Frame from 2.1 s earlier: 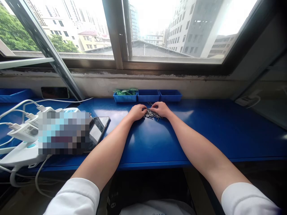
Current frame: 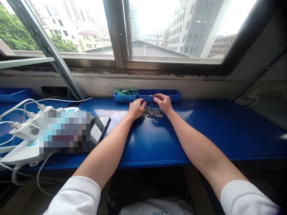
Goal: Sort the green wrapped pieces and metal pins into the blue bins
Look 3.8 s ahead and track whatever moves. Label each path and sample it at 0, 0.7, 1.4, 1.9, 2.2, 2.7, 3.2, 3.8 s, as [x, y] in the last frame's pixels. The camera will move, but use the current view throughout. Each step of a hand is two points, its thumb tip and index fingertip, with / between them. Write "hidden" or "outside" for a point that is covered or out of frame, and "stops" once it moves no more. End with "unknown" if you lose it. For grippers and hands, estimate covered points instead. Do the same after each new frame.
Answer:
left hand: [145, 103]/[145, 101] [148, 107]/[145, 104] [152, 114]/[150, 108] stops
right hand: [155, 99]/[154, 96] [159, 103]/[162, 94] [151, 108]/[149, 108] [151, 109]/[150, 109] [151, 109]/[150, 109] [151, 110]/[149, 110] [150, 110]/[150, 111] [151, 110]/[152, 111]

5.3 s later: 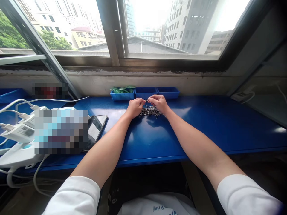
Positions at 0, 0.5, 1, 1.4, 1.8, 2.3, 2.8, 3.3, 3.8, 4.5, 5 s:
metal pin: [147, 100] [167, 89] hidden hidden hidden hidden hidden hidden hidden hidden hidden
metal pin: hidden hidden hidden hidden hidden hidden [146, 102] [147, 103] [148, 100] [165, 89] hidden
left hand: [145, 101]/[146, 103] [145, 102]/[143, 99] [146, 104]/[143, 101] [151, 114]/[148, 103] [152, 115]/[148, 105] [152, 113]/[149, 104] [146, 104]/[146, 104] [149, 105]/[148, 105] [146, 101]/[146, 103] [145, 103]/[142, 99] [145, 105]/[143, 100]
right hand: [149, 98]/[148, 101] [160, 99]/[165, 90] [159, 102]/[164, 92] [151, 103]/[154, 95] [148, 106]/[148, 106] [149, 102]/[149, 105] [147, 99]/[148, 101] [147, 100]/[149, 102] [149, 97]/[149, 101] [160, 100]/[164, 90] [159, 102]/[167, 91]

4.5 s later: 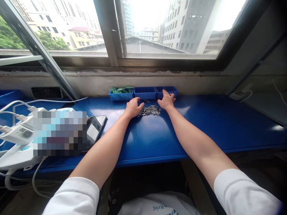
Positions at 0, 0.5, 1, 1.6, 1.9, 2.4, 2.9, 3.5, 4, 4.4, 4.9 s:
metal pin: hidden hidden hidden hidden hidden hidden [145, 101] [147, 97] [155, 90] hidden hidden
left hand: [144, 103]/[141, 99] [144, 104]/[141, 100] [146, 107]/[144, 102] [149, 112]/[147, 106] [149, 111]/[147, 106] [147, 104]/[147, 101] [145, 102]/[146, 103] [138, 98]/[139, 96] [138, 101]/[139, 99] [139, 102]/[139, 100] [140, 103]/[139, 100]
right hand: [159, 100]/[163, 90] [158, 101]/[166, 91] [160, 100]/[167, 91] [146, 107]/[146, 107] [146, 107]/[146, 107] [147, 100]/[148, 106] [145, 98]/[147, 105] [148, 98]/[148, 97] [148, 102]/[152, 92] [150, 100]/[157, 89] [149, 99]/[154, 90]

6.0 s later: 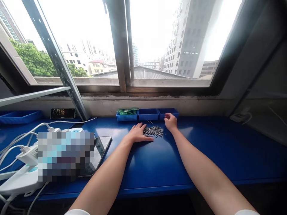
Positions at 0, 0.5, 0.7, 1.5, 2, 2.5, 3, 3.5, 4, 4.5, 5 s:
pile of metal pins: [153, 131] [150, 130] [150, 129] [153, 128] stops
left hand: [152, 139]/[147, 124] [155, 136]/[149, 125] [155, 135]/[149, 124] [157, 133]/[151, 123] [156, 129]/[150, 125] [160, 131]/[153, 124] [156, 127]/[153, 125] [156, 128]/[153, 126] [155, 128]/[153, 122] [153, 124]/[153, 119] [149, 121]/[151, 122]
right hand: [167, 118]/[165, 115] [152, 124]/[153, 122] [151, 124]/[152, 121] [154, 119]/[151, 121] [156, 124]/[156, 124] [155, 123]/[153, 124] [155, 123]/[154, 122] [154, 123]/[154, 123] [153, 124]/[152, 124] [156, 119]/[155, 122] [152, 120]/[152, 121]

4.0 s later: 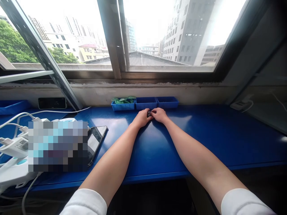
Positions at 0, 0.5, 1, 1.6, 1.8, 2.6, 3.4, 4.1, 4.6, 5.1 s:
metal pin: hidden [151, 110] [148, 110] [152, 99] hidden hidden hidden hidden hidden hidden
metal pin: hidden hidden hidden hidden hidden hidden [148, 108] [149, 110] [166, 98] hidden
left hand: [152, 118]/[151, 111] [151, 113]/[150, 109] [146, 110]/[148, 111] [139, 112]/[140, 109] [140, 112]/[141, 111] [146, 112]/[146, 112] [148, 111]/[150, 110] [145, 110]/[147, 109] [140, 110]/[141, 108] [142, 112]/[144, 112]
right hand: [151, 113]/[150, 113] [154, 108]/[153, 111] [150, 109]/[149, 110] [154, 101]/[153, 100] [152, 101]/[151, 98] [155, 121]/[154, 120] [147, 108]/[150, 109] [152, 109]/[151, 109] [162, 108]/[165, 100] [155, 112]/[154, 113]

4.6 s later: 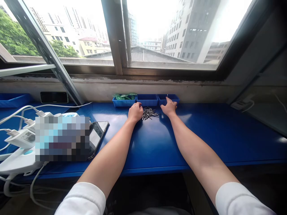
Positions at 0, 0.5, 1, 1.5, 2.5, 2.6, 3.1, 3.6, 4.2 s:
metal pin: hidden hidden hidden [152, 110] [149, 107] [149, 107] [149, 107] [165, 97] hidden
left hand: [141, 106]/[142, 104] [142, 108]/[144, 108] [144, 109]/[145, 110] [144, 109]/[146, 108] [145, 108]/[148, 110] [146, 108]/[149, 109] [146, 106]/[148, 108] [140, 107]/[143, 105] [142, 109]/[145, 109]
right hand: [162, 105]/[165, 97] [155, 109]/[154, 110] [154, 115]/[153, 115] [153, 111]/[153, 112] [150, 107]/[152, 107] [150, 107]/[151, 107] [152, 104]/[152, 106] [162, 105]/[165, 99] [155, 113]/[153, 112]

